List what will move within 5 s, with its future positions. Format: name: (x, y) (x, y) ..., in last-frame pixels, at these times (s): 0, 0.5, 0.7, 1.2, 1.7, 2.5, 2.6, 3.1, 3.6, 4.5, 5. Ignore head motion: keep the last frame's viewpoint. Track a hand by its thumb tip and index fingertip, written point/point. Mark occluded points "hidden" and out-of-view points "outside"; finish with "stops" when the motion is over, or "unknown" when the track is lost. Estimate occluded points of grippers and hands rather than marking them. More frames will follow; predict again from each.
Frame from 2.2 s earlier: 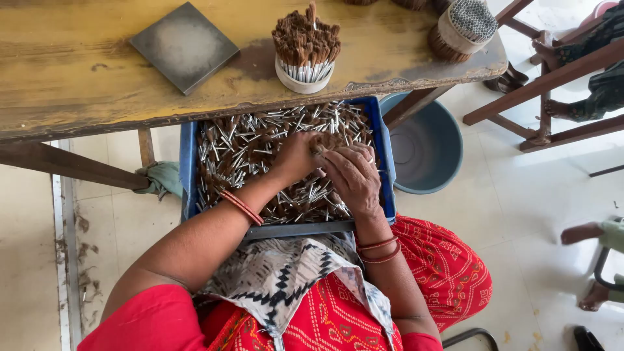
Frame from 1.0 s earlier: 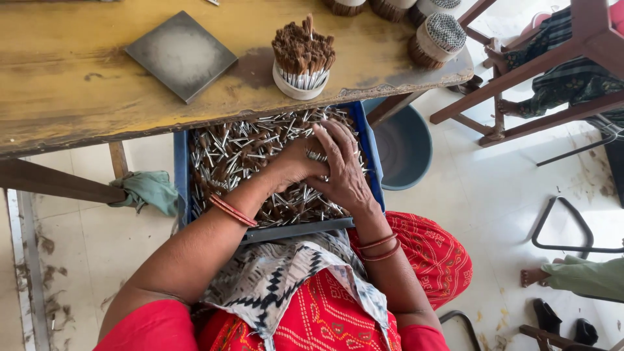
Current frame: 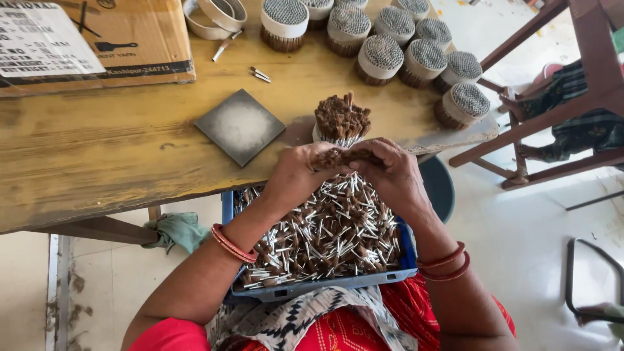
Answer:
bunch of brown brush tips: (336, 158) (312, 120) (313, 117) (308, 115) (296, 106) (323, 123) (328, 127) (306, 121) (310, 119) (301, 118) (303, 113)
left hand: (349, 172)/(344, 156) (324, 121)/(320, 120) (326, 120)/(322, 113) (323, 118)/(321, 111) (314, 106)/(314, 99) (345, 135)/(334, 84) (343, 140)/(326, 78) (327, 118)/(331, 112) (325, 115)/(324, 113) (320, 117)/(323, 110) (324, 115)/(333, 112)
right hand: (353, 165)/(353, 150) (342, 133)/(341, 117) (342, 134)/(341, 122) (346, 138)/(344, 116) (360, 125)/(358, 113) (337, 150)/(341, 103) (325, 152)/(328, 112) (357, 117)/(357, 109) (353, 137)/(354, 126) (335, 135)/(340, 85) (333, 139)/(335, 129)

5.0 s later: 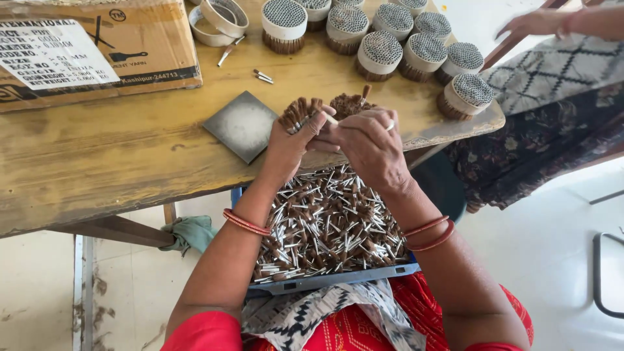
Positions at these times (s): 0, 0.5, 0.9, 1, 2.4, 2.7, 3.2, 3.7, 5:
white ring packed with brush tips: (349, 111) (349, 111) (353, 119) (353, 119) (351, 128) (344, 127) (351, 132) (363, 133) (394, 143)
bunch of brown brush tips: (301, 115) (315, 138) hidden hidden hidden hidden hidden hidden hidden
left hand: (321, 116)/(331, 112) (335, 135)/(323, 106) (354, 163)/(327, 87) (354, 162)/(325, 80) (363, 158)/(341, 72) (362, 145)/(327, 68) (361, 159)/(327, 72) (362, 160)/(333, 72) (395, 127)/(387, 122)
right hand: (331, 139)/(332, 129) (301, 154)/(304, 132) (356, 132)/(351, 124) (372, 133)/(368, 125) (357, 135)/(350, 133) (328, 166)/(343, 100) (386, 125)/(408, 61) (361, 134)/(385, 75) (444, 184)/(436, 168)

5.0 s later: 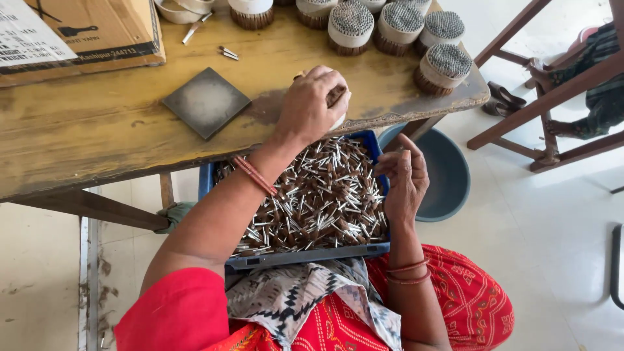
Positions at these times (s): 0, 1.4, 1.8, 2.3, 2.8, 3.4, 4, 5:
white ring packed with brush tips: (332, 103) (325, 178) (336, 192) (310, 88) (298, 83) stops
bunch of brown brush tips: hidden hidden hidden hidden hidden hidden (323, 188) (320, 170)
left hand: (349, 92)/(341, 88) (316, 147)/(328, 153) (334, 160)/(344, 163) (348, 77)/(335, 81) (355, 122)/(366, 77) (328, 190)/(330, 190) (334, 179)/(338, 184) (335, 180)/(325, 170)
right hand: (408, 154)/(402, 138) (356, 180)/(362, 169) (332, 199)/(351, 148) (393, 170)/(406, 140) (399, 166)/(417, 140) (381, 166)/(392, 145) (352, 176)/(350, 167) (330, 177)/(336, 157)

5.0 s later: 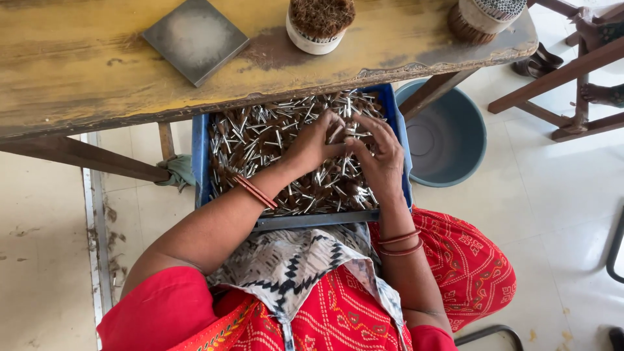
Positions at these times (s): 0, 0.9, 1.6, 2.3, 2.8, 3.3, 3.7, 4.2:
bunch of brown brush tips: (335, 133) (335, 136) (338, 142) (329, 125) (334, 148) (332, 131) (330, 121) (332, 125)
left hand: (350, 144)/(340, 132) (343, 148)/(342, 134) (350, 158)/(353, 138) (333, 112)/(343, 116) (348, 141)/(350, 135) (343, 141)/(347, 133) (342, 123)/(346, 128) (344, 124)/(351, 128)
right hand: (346, 140)/(355, 116) (343, 145)/(338, 132) (328, 166)/(338, 114) (330, 159)/(321, 146) (320, 163)/(340, 111) (343, 148)/(336, 133) (339, 145)/(341, 134) (350, 137)/(354, 130)

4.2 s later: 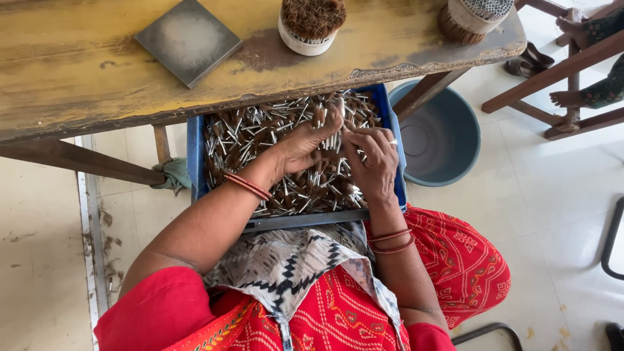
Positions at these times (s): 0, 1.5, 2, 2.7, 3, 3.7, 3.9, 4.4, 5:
bunch of brown brush tips: (327, 127) (319, 133) (334, 132) (330, 139) (332, 135) (336, 142) (339, 143) (328, 134) (328, 143)
left hand: (338, 125)/(345, 130) (333, 120)/(339, 120) (348, 140)/(352, 136) (335, 146)/(327, 92) (337, 143)/(341, 131) (343, 151)/(340, 102) (339, 156)/(349, 101) (339, 132)/(344, 127) (343, 160)/(346, 139)
right hand: (344, 138)/(348, 131) (327, 153)/(323, 128) (355, 136)/(354, 126) (330, 145)/(330, 135) (332, 147)/(332, 136) (336, 142)/(339, 130) (345, 136)/(344, 130) (346, 137)/(352, 129) (315, 168)/(325, 123)

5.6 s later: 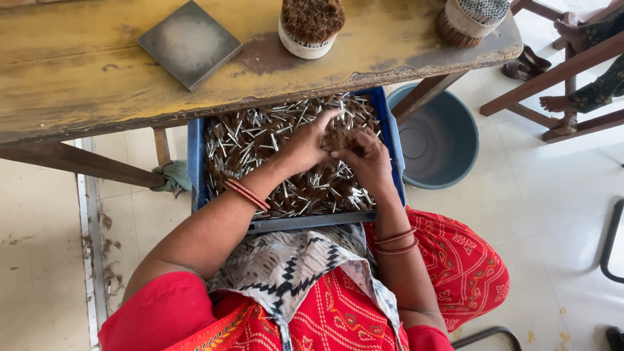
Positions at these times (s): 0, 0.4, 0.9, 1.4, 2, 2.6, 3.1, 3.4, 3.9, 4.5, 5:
white ring packed with brush tips: (311, 26) (311, 26) (311, 26) outside (302, 9) (308, 13) stops
bunch of brown brush tips: (340, 138) (347, 142) (402, 53) (372, 22) (372, 22) (372, 22) (372, 22) (372, 22) (372, 22) hidden hidden
left hand: (343, 156)/(341, 114) (352, 162)/(355, 135) (403, 46)/(388, 36) (335, 37)/outside (311, 73)/outside (317, 74)/outside (319, 74)/outside (326, 58)/outside (330, 55)/outside (329, 59)/outside (331, 50)/outside
right hand: (332, 157)/(338, 137) (349, 148)/(349, 135) (347, 151)/(348, 145) (345, 144)/(346, 138) (314, 42)/(307, 28) (320, 56)/(315, 44) (332, 53)/(322, 46) (295, 65)/outside outside (294, 55)/outside (300, 50)/outside

